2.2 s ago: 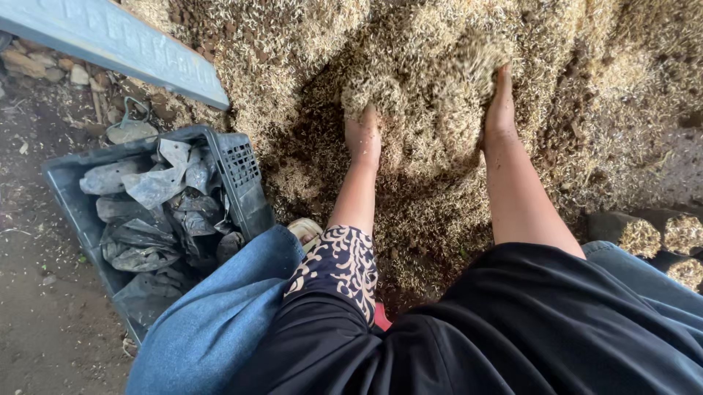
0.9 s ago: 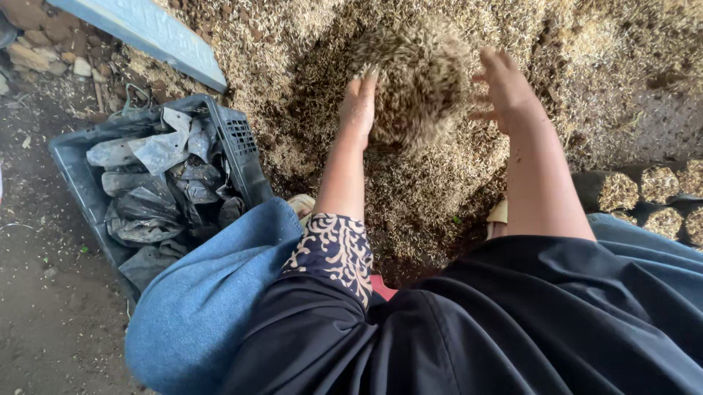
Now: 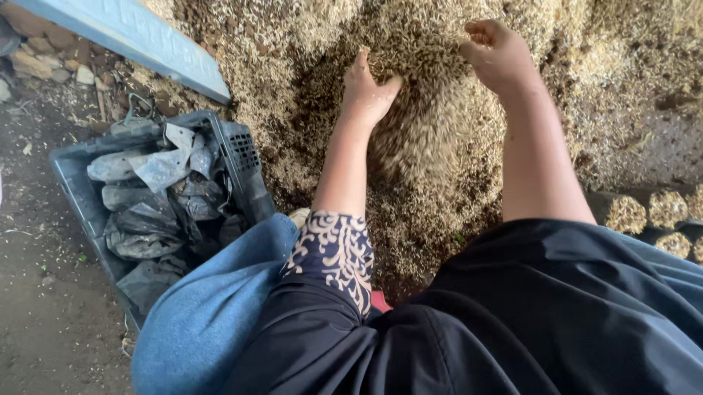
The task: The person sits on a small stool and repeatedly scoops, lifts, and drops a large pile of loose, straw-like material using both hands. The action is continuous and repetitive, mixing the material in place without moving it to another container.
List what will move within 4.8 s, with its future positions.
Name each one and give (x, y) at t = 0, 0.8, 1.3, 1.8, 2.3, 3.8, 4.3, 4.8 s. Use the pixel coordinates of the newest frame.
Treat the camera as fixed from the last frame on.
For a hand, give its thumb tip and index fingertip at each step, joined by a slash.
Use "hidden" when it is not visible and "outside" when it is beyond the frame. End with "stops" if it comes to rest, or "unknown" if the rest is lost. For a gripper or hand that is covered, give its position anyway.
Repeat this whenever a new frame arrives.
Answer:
dark plastic crate: (163, 215) (163, 215) (163, 215) (163, 215) (163, 215) (163, 215) (172, 225) (168, 196)
dusty gray-black planting bag: (165, 165) (165, 165) (165, 165) (165, 165) (165, 165) (275, 53) (115, 130) (115, 130)
loose rice husk and soil mix: (423, 104) (422, 109) (423, 69) (416, 111) (389, 96) stops
left hand: (398, 80)/(359, 50) (338, 98)/(309, 107) (384, 73)/(371, 76) (392, 133)/(377, 107) (378, 123)/(373, 129) (279, 120)/(283, 114) (274, 157)/(280, 150) (277, 142)/(285, 137)
right hand: (461, 49)/(470, 29) (502, 87)/(510, 90) (452, 57)/(465, 48) (447, 123)/(439, 97) (415, 77)/(407, 72) (289, 78)/(287, 71) (234, 165)/(249, 150) (193, 105)/(204, 98)

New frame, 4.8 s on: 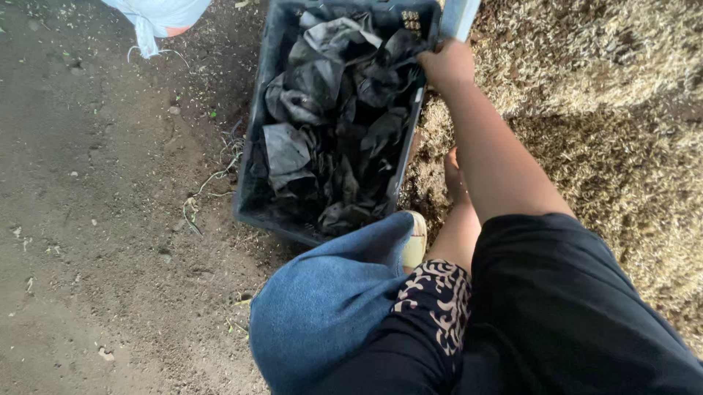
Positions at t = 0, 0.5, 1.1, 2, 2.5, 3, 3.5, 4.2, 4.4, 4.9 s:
dark plastic crate: (335, 118) (347, 115) (384, 122) (399, 107) stops
small black planting bag: hidden hidden hidden (370, 166) (629, 200) (665, 277) (691, 290) (640, 265) (638, 275) (657, 265)
left hand: (459, 148)/(462, 145) (475, 155)/(472, 159) (557, 191)/(546, 182) (535, 194)/(527, 186) (553, 177)/(549, 172) (637, 246)/(629, 240) (663, 255)/(662, 243) (639, 227)/(615, 224) (626, 239)/(619, 237) (676, 240)/(654, 198)
right hand: (422, 60)/(434, 59) (412, 160)/(426, 140) (469, 97)/(477, 89) (382, 174)/(383, 160) (653, 205)/(654, 196) outside/(696, 274) outside (635, 298)/(617, 283) (630, 308)/(615, 288) outside/(672, 246)

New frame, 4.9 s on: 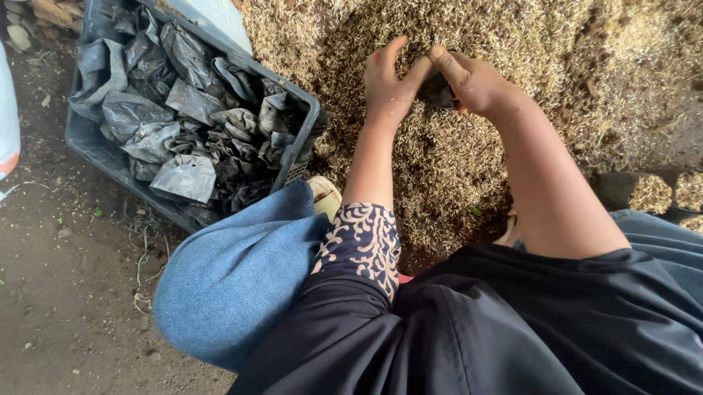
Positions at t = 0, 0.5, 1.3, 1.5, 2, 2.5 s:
small black planting bag: (437, 88) (430, 76) (433, 77) (440, 85) (442, 74) (449, 78)
left hand: (431, 61)/(404, 41) (417, 54)/(414, 47) (426, 65)/(430, 65) (427, 67)/(428, 60) (429, 82)/(421, 67) (463, 82)/(421, 50)
right hand: (439, 52)/(441, 65) (454, 108)/(471, 56) (455, 65)/(451, 42) (458, 65)/(471, 42) (470, 101)/(484, 67) (494, 38)/(498, 37)

